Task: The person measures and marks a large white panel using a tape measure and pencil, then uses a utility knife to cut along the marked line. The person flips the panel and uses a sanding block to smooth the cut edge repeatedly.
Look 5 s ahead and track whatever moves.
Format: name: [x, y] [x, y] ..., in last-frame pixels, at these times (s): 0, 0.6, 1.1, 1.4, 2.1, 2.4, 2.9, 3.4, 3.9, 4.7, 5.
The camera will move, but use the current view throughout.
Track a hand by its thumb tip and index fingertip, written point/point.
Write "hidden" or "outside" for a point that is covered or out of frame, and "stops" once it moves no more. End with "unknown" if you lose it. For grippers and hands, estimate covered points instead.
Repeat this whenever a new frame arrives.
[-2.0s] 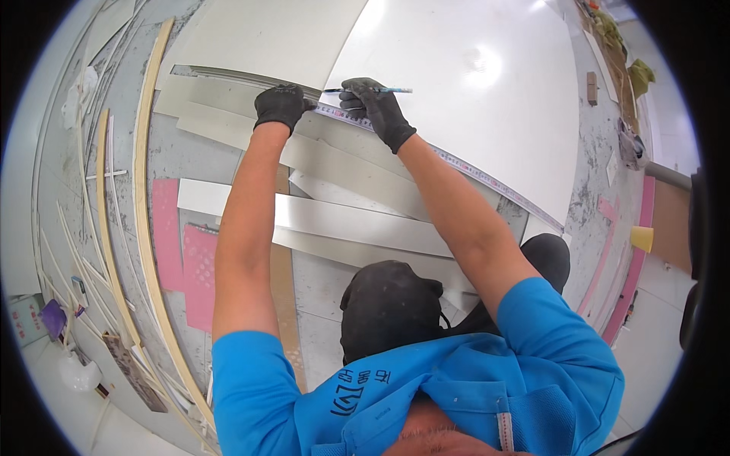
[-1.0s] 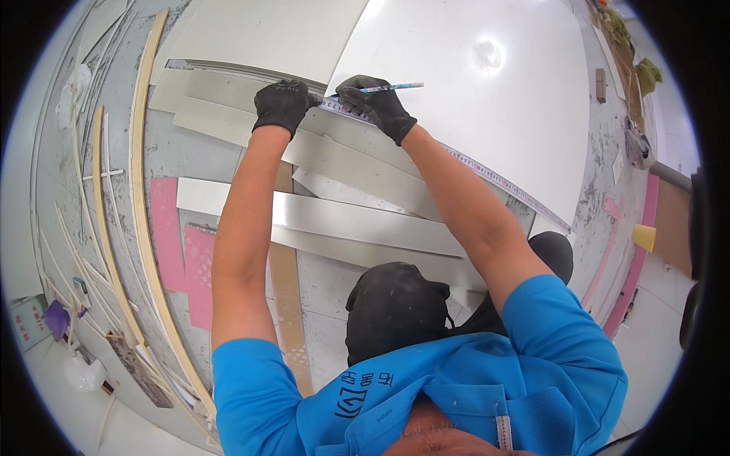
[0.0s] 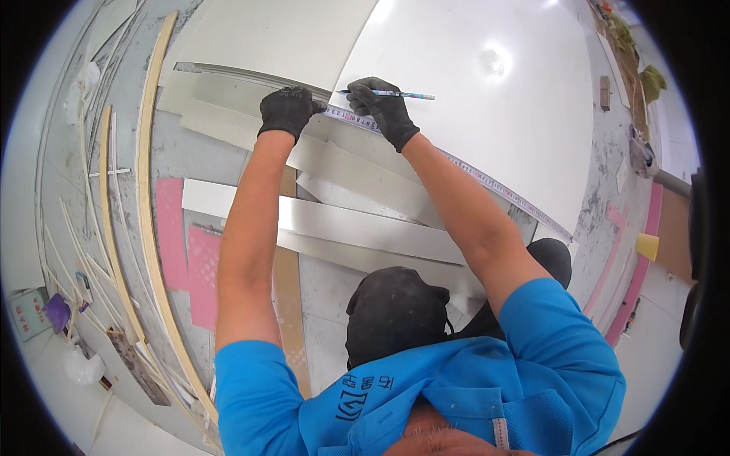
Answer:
large glossy white panel: [479, 85] [479, 85] [479, 85] [479, 85] [479, 85] [479, 85] [523, 120] [486, 82] [448, 98] [480, 107] [480, 107]
yellow tape measure: [297, 112] [293, 162] [298, 162] [292, 225] [316, 252] [317, 231] [317, 231] hidden hidden [341, 206] [520, 195]
blue patterned pencil: [386, 93] [557, 150] [569, 224] [564, 227] hidden hidden hidden [551, 236] [571, 233] [612, 217] [516, 209]
left hand: [321, 105]/[302, 108] [315, 144]/[304, 117] [316, 148]/[316, 131] [302, 204]/[305, 200] [318, 231]/[311, 228] [275, 107]/[276, 103] [262, 100]/[263, 98] [308, 192]/[305, 196] [316, 217]/[295, 206] [308, 184]/[314, 171] [456, 144]/[478, 140]
right hand: [353, 86]/[349, 89] [537, 138]/[530, 141] [559, 210]/[555, 211] [553, 211]/[551, 212] [557, 220]/[556, 216] [545, 233]/[549, 229] [552, 248]/[548, 242] [543, 234]/[541, 235] [561, 228]/[557, 228] [603, 177]/[596, 158] [500, 207]/[511, 163]

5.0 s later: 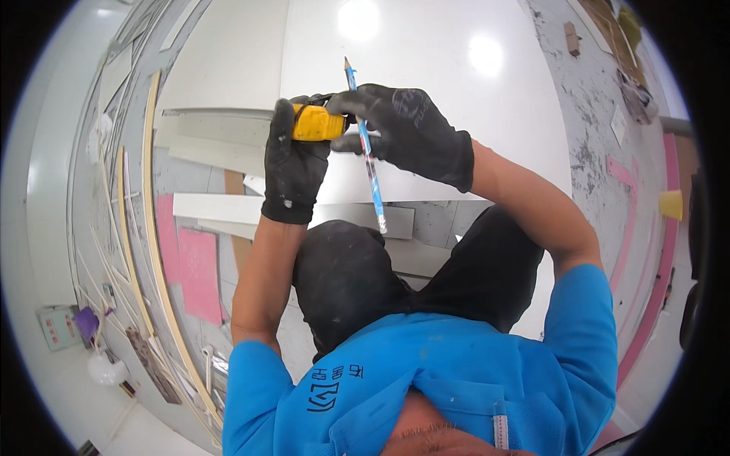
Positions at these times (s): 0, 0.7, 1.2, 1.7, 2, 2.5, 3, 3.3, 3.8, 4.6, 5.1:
yellow tape measure: [316, 122] [453, 150] [249, 197] [256, 194] [251, 218] [257, 215] [256, 217] [254, 219] [254, 221] [257, 219] [251, 200]
blue patterned pencil: [365, 145] [469, 159] hidden hidden hidden hidden hidden hidden hidden [572, 202] hidden
left hand: [270, 109]/[304, 99] [424, 155]/[437, 113] [263, 182]/[259, 189] [270, 178]/[261, 185] [263, 201]/[261, 203] [260, 204]/[271, 195] [260, 207]/[271, 197] [264, 204]/[264, 201] [263, 204]/[261, 202] [265, 204]/[269, 200] [257, 178]/[259, 189]
right hand: [342, 147]/[329, 103] [438, 134]/[449, 118] [577, 190]/[574, 186] [575, 200]/[576, 195] [574, 199]/[570, 199] [563, 198]/[559, 203] [585, 188]/[580, 189] [575, 188]/[571, 190] [570, 189]/[567, 193] [564, 194]/[559, 202] [535, 199]/[532, 200]

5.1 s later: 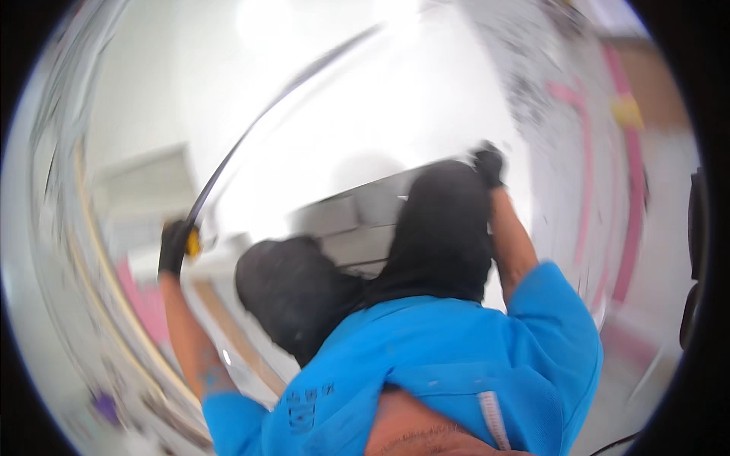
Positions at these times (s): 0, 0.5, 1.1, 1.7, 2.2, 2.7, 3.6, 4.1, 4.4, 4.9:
large glossy white panel: [336, 85] [348, 61] [324, 52] [330, 50] [357, 35] [377, 25] [429, 88] [433, 85] [421, 88] [395, 90]
yellow tape measure: [192, 241] [191, 230] [191, 229] [237, 241] [324, 205] [403, 183] [339, 160] [346, 168] [358, 178] [335, 192]
blue patterned pencil: hidden hidden [483, 169] [506, 137] [453, 144] [469, 155] hidden hidden hidden hidden
left hand: [191, 215]/[198, 225] [198, 201]/[202, 210] [171, 204]/[184, 213] [225, 211]/[234, 222] [336, 174]/[339, 190] [414, 152]/[415, 169] [334, 123]/[338, 137] [346, 130]/[351, 147] [357, 141]/[361, 157] [322, 155]/[326, 181]
right hand: [482, 145]/[479, 147] [476, 147]/[471, 147] [471, 154]/[465, 160] [494, 130]/[494, 140] [469, 134]/[459, 130] [452, 142]/[445, 141] [535, 238]/[528, 243] [524, 237]/[518, 245] [529, 228]/[526, 236] [535, 191]/[533, 195]

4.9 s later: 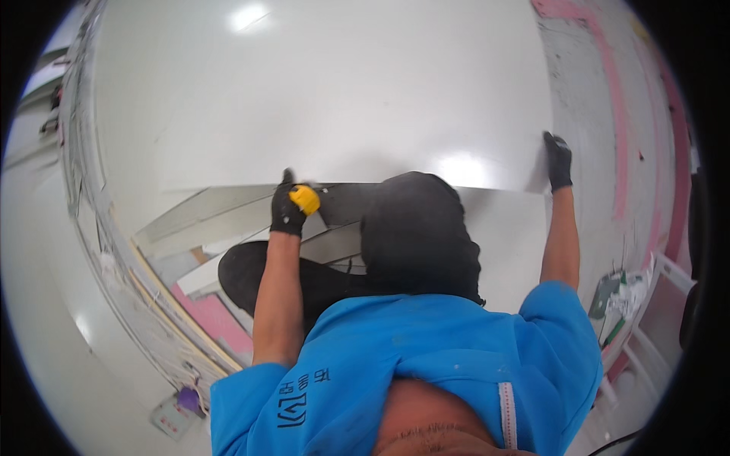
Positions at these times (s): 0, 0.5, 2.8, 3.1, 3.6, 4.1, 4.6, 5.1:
large glossy white panel: [354, 68] [379, 66] outside outside [362, 32] [361, 37] [367, 30] [358, 26]
yellow tape measure: [305, 199] [274, 200] [313, 136] [336, 156] [297, 194] [292, 201] [284, 202] [271, 203]
blue patterned pencil: hidden [579, 124] hidden hidden [573, 80] [563, 92] [547, 99] [527, 107]
left hand: [284, 171]/[293, 194] [254, 165]/[269, 169] [315, 86]/[322, 98] [336, 115]/[332, 129] [295, 158]/[294, 172] [281, 164]/[287, 176] [277, 163]/[282, 177] [269, 166]/[272, 179]
right hand: [546, 135]/[547, 139] [567, 122]/[564, 123] unknown

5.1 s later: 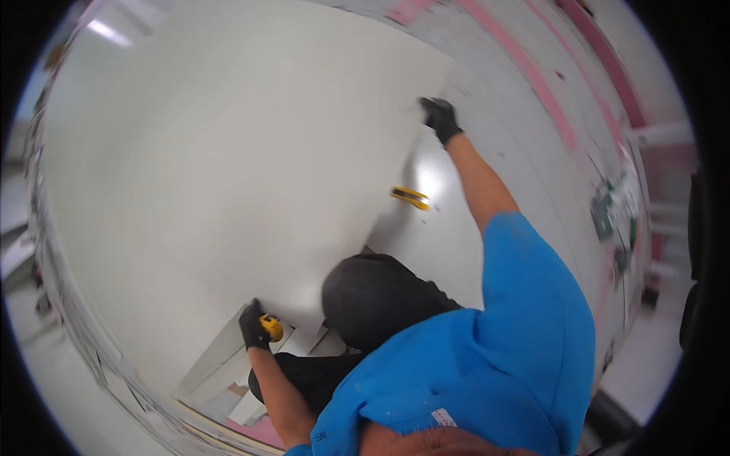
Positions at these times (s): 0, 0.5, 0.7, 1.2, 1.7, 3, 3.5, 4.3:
large glossy white panel: [257, 142] [276, 133] [270, 133] [251, 115] [176, 35] [197, 255] [187, 271] [214, 307]
yellow tape measure: [270, 327] [266, 327] [268, 330] [293, 317] [303, 220] hidden [322, 384] [299, 391]
blue patterned pencil: [441, 118] [424, 147] [418, 145] [449, 76] outside [273, 347] [264, 302] [253, 277]
left hand: [253, 299]/[261, 307] [248, 296]/[258, 305] [250, 299]/[259, 308] [283, 283]/[286, 297] [288, 186]/[289, 191] [287, 388]/[294, 377] [295, 388]/[302, 372] [273, 385]/[281, 375]
right hand: [421, 97]/[426, 106] [413, 140]/[414, 140] [403, 135]/[405, 138] [426, 77]/[420, 73] unknown

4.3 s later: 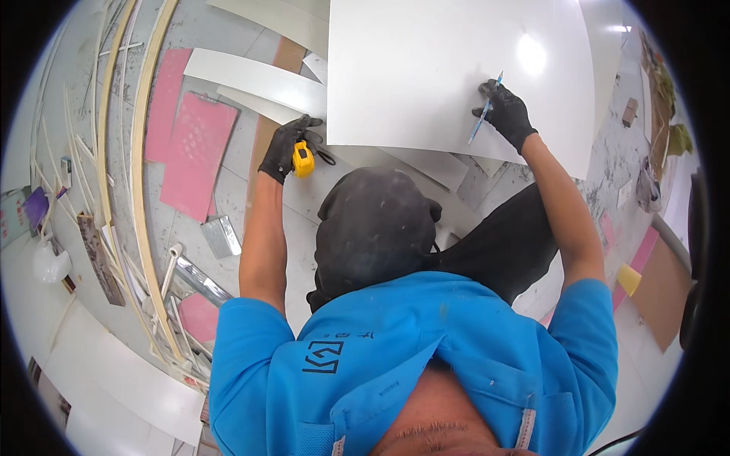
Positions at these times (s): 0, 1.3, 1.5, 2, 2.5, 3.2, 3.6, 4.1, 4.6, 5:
large glossy white panel: [462, 57] [469, 55] [478, 52] [566, 53] [584, 82] [537, 116] [518, 105] [547, 103] [552, 68] [535, 62]
yellow tape measure: [302, 158] [312, 123] [310, 108] [421, 23] [491, 103] [455, 152] [428, 96] [456, 175] [373, 79] [246, 99]
blue patterned pencil: [486, 108] [475, 157] [501, 161] [597, 183] [547, 233] [500, 270] [505, 250] [534, 236] [551, 161] [548, 155]
left hand: [305, 118]/[317, 126] [332, 81]/[325, 96] [325, 66]/[333, 71] outside [519, 75]/[508, 94] [475, 119]/[473, 141] [446, 64]/[444, 85] [467, 146]/[473, 159] [405, 34]/[391, 39] [264, 58]/[254, 77]
right hand: [476, 111]/[482, 89] [459, 142]/[452, 137] [484, 139]/[473, 129] [581, 167]/[581, 155] [596, 178]/[591, 183] [508, 265]/[505, 258] [513, 236]/[506, 234] [541, 227]/[536, 227] [556, 159]/[552, 156] [552, 155]/[549, 154]

